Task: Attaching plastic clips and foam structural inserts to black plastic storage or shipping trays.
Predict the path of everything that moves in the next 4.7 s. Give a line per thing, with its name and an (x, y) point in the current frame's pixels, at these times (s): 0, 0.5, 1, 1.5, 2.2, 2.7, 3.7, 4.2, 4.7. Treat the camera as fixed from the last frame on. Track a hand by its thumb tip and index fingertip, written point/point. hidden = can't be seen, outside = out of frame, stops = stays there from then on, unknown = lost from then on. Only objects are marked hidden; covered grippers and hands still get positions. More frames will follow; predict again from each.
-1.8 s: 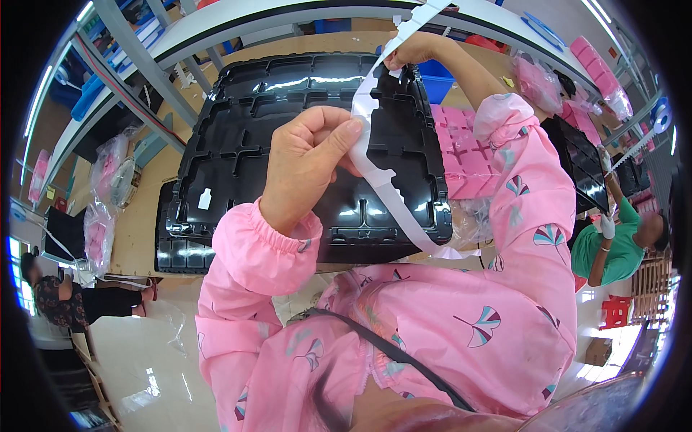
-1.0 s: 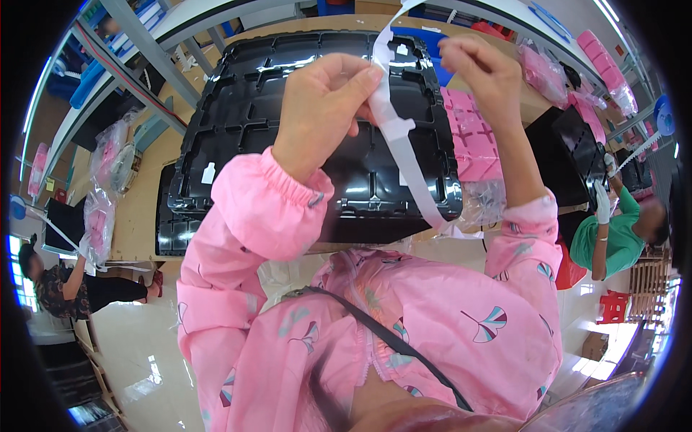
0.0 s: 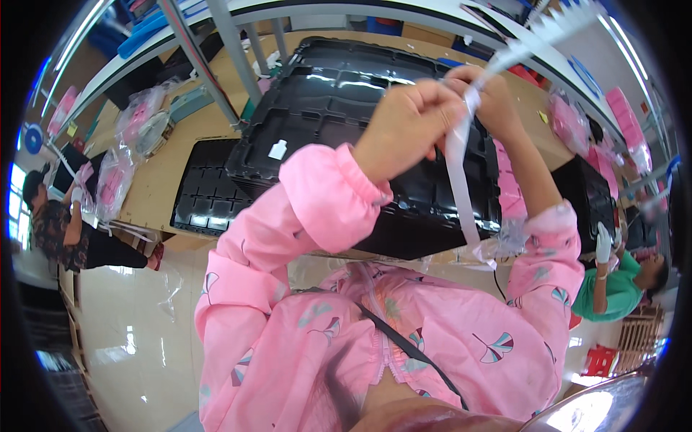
long white sticker backing strip: (463, 119) (449, 152) (441, 141) (542, 180) stops
small white adhesive tab: (370, 79) (320, 54) (314, 55) stops
left hand: (464, 110)/(463, 113) (451, 161)/(454, 157) (443, 167)/(447, 161) (363, 161)/(367, 151) (275, 139)/(276, 137) (273, 141)/(272, 140) (270, 147)/(268, 145) (270, 144)/(269, 142) (269, 150)/(272, 138)
right hand: (452, 83)/(449, 83) (319, 51)/(322, 51) (314, 55)/(317, 52) (368, 47)/(358, 36) (469, 145)/(465, 140) (467, 156)/(465, 148) unknown

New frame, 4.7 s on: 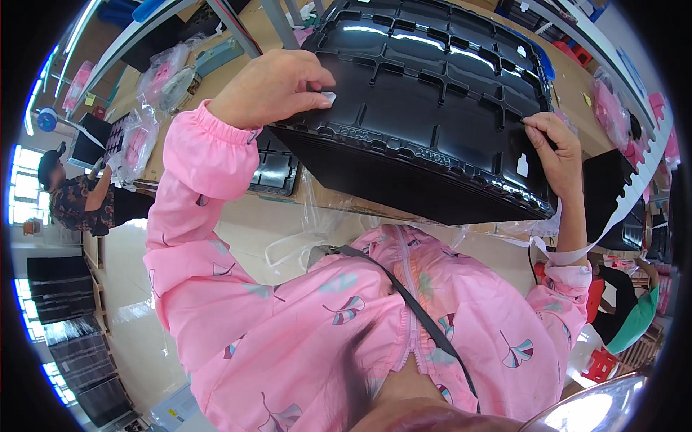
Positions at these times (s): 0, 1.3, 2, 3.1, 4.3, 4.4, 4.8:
small white adhesive tab: (328, 97) (442, 99) (488, 101) (485, 116) (477, 110) (471, 109) (462, 100)
left hand: (319, 95)/(323, 83) (427, 86)/(419, 85) (477, 88)/(473, 89) (476, 101)/(473, 102) (469, 99)/(463, 98) (464, 98)/(457, 96) (452, 91)/(447, 89)
right hand: (532, 131)/(529, 124) (526, 155)/(525, 149) (524, 157)/(525, 154) (527, 162)/(524, 159) (528, 169)/(527, 164) stops

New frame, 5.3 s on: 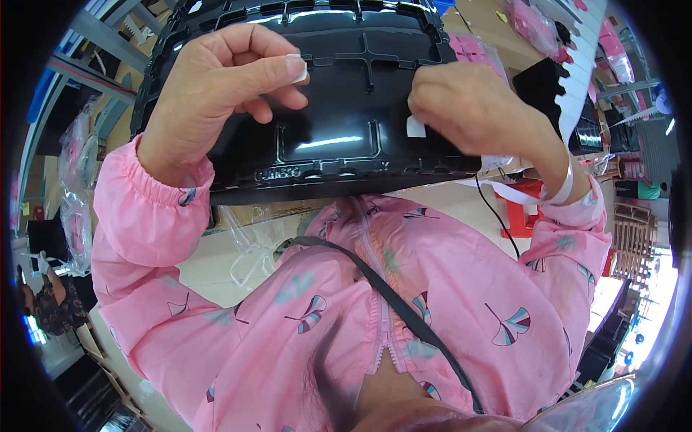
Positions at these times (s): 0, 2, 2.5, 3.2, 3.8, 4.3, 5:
small white adhesive tab: (302, 71) (338, 78) (339, 79) (339, 84) (341, 80) (338, 79) (336, 74)
left hand: (294, 61)/(289, 64) (343, 65)/(333, 69) (344, 67)/(335, 71) (343, 71)/(335, 71) (345, 70)/(337, 72) (343, 69)/(332, 70) (342, 64)/(331, 66)
right hand: (435, 123)/(432, 115) (426, 133)/(426, 125) (430, 132)/(426, 124) (432, 142)/(431, 136) (435, 139)/(438, 131) (444, 125)/(417, 125) (420, 130)/(421, 124)

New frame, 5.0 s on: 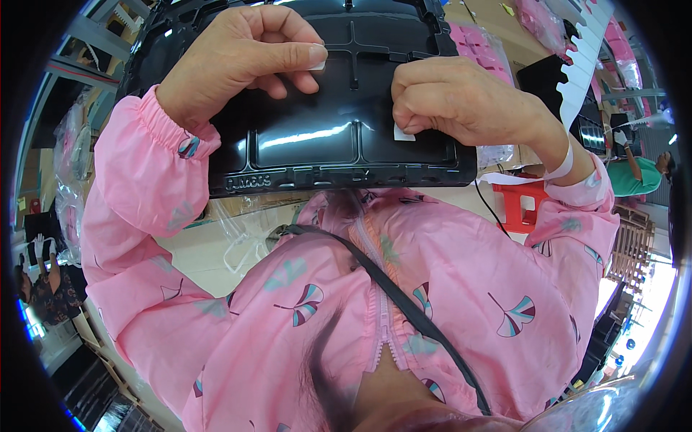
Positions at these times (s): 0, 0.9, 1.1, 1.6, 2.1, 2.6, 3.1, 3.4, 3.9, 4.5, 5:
small white adhesive tab: (318, 64) (321, 29) hidden hidden hidden hidden hidden hidden hidden hidden hidden
small white adhesive tab: (403, 133) (338, 21) (291, 12) hidden hidden hidden hidden hidden hidden hidden hidden
small white adhesive tab: hidden outside outside outside outside outside outside outside outside outside (223, 30)
left hand: (324, 53)/(314, 54) (322, 16)/(333, 23) outside outside/(285, 9) (272, 11)/(284, 24) (276, 14)/(286, 29) unknown
right hand: (412, 126)/(413, 120) (358, 13)/(353, 19) outside outside outside outside outside outside outside outside (281, 20)/(274, 17)

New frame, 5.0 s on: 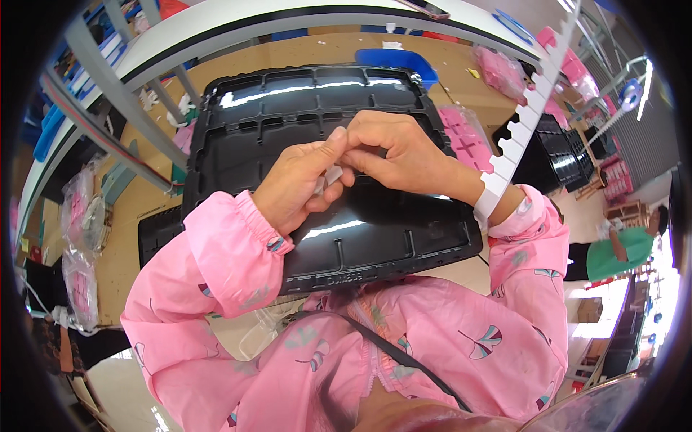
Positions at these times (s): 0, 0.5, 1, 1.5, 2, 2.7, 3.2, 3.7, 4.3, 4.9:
left hand: (342, 132)/(355, 160) (288, 145)/(301, 164) (295, 150)/(309, 172) (304, 159)/(315, 179) (305, 161)/(318, 179) (307, 163)/(320, 182) (307, 163)/(317, 181) (304, 165)/(313, 183) (305, 169)/(311, 182) (307, 173)/(312, 187)
right hand: (352, 156)/(346, 152) (250, 81)/(249, 78) (244, 88)/(245, 86) (242, 90)/(243, 88) (244, 90)/(247, 89) (240, 94)/(248, 92) (242, 94)/(238, 86) (246, 92)/(231, 99) (240, 90)/(233, 91) (245, 95)/(247, 93)

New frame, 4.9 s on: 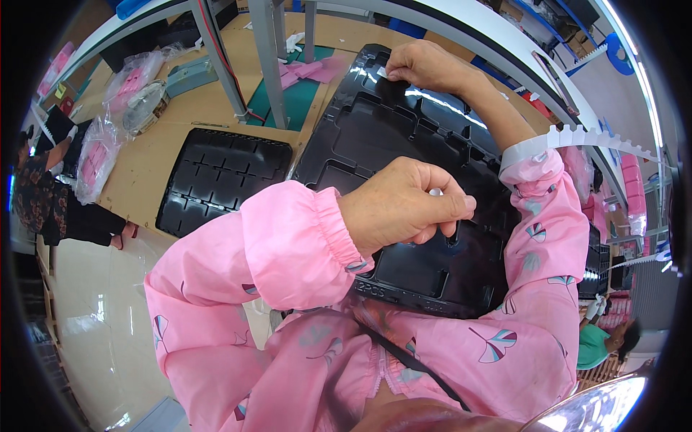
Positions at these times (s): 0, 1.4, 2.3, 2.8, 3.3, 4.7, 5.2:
small white adhesive tab: (383, 72) (383, 72) (383, 71) (381, 72) (383, 71) (381, 71) (392, 57)
right hand: (393, 75)/(392, 74) (385, 69)/(393, 73) (386, 67)/(388, 68) (385, 73)/(387, 71) (387, 74)/(390, 75) (390, 72)/(390, 71) (398, 51)/(402, 52)

